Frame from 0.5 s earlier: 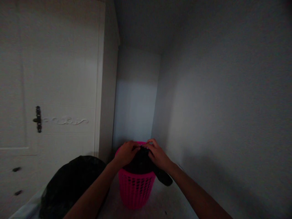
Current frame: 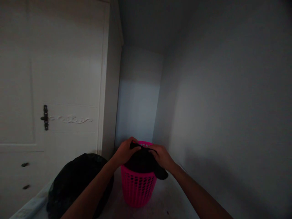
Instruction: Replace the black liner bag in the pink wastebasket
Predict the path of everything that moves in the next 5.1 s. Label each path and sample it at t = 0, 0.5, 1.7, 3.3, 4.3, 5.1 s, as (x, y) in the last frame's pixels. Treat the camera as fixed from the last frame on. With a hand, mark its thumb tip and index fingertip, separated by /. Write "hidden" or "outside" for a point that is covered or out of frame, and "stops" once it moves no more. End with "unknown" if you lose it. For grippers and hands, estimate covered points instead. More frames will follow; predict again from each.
black liner bag with trash: (141, 161) (144, 158) (138, 174) (142, 163) stops
left hand: (139, 146)/(138, 144) (139, 147)/(140, 147) (113, 187)/(108, 179) unknown
right hand: (150, 150)/(144, 150) (156, 148)/(152, 150) (173, 171)/(171, 159) (166, 178)/(166, 175) (169, 184)/(168, 177) (169, 184)/(168, 177)

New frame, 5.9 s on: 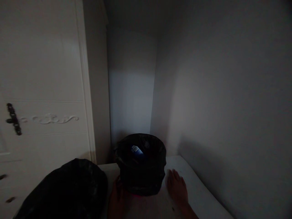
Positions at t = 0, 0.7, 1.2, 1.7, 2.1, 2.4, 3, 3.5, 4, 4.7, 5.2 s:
black liner bag with trash: (141, 164) (141, 164) (141, 164) (141, 164) (141, 164) (141, 164) (141, 164) (141, 164) (140, 162) (144, 155) (143, 149)
left hand: (124, 184)/(121, 176) (125, 185)/(121, 177) (125, 184)/(122, 176) (125, 185)/(122, 177) (126, 184)/(122, 176) (127, 185)/(122, 176) (127, 186)/(122, 176) (120, 184)/(115, 176) (121, 173)/(113, 161) (129, 150)/(125, 140) (130, 157)/(128, 144)
right hand: (171, 179)/(170, 171) (171, 179)/(169, 171) (171, 179)/(169, 171) (171, 179)/(170, 171) (171, 179)/(170, 171) (171, 179)/(170, 171) (171, 179)/(170, 171) (171, 178)/(169, 171) (171, 177)/(170, 170) (156, 172)/(164, 160) (169, 150)/(165, 149)

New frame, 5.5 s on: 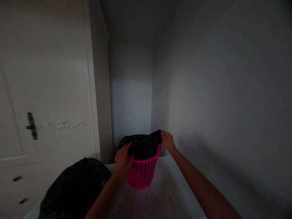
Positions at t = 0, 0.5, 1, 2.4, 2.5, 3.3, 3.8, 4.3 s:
black liner bag with trash: (141, 146) (138, 147) (138, 146) (139, 148) (138, 152) (136, 149) (139, 147) (137, 146)
left hand: (131, 154)/(130, 144) (132, 156)/(133, 146) (115, 141)/(116, 143) (127, 157)/(118, 133) (128, 172)/(119, 139) (116, 153)/(112, 138) (137, 176)/(124, 142) (125, 141)/(123, 139)
right hand: (161, 131)/(158, 136) (137, 127)/(132, 123) (146, 133)/(146, 129) (137, 163)/(136, 162) (137, 158)/(137, 159) (138, 170)/(130, 167) (138, 153)/(130, 151) (144, 139)/(147, 127)

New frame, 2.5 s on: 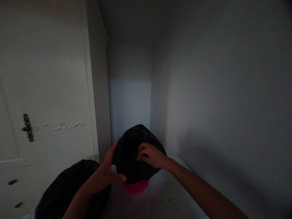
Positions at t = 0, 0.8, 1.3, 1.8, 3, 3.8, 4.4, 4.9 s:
black liner bag with trash: (137, 153) (134, 150) (137, 148) (136, 147) (136, 149) (138, 145) (134, 150) (136, 148)
left hand: (127, 174)/(117, 140) (114, 154)/(110, 139) (135, 177)/(123, 143) (124, 142)/(122, 140) (127, 140)/(130, 136) (131, 146)/(134, 142) (124, 136)/(124, 135) (129, 134)/(132, 133)
right hand: (136, 159)/(136, 160) (137, 171)/(128, 168) (137, 154)/(129, 152) (143, 140)/(146, 127) (152, 141)/(147, 134) (145, 147)/(140, 139) (140, 132)/(141, 137) unknown

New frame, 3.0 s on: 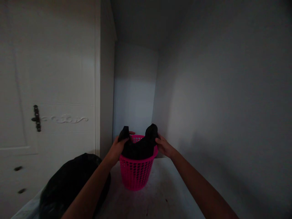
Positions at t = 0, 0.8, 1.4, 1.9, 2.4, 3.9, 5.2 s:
left hand: (130, 138)/(133, 135) (133, 144)/(136, 141) (127, 134)/(127, 133) (132, 132)/(135, 132) unknown
right hand: (154, 141)/(149, 134) (147, 147)/(142, 138) (143, 131)/(143, 136) unknown

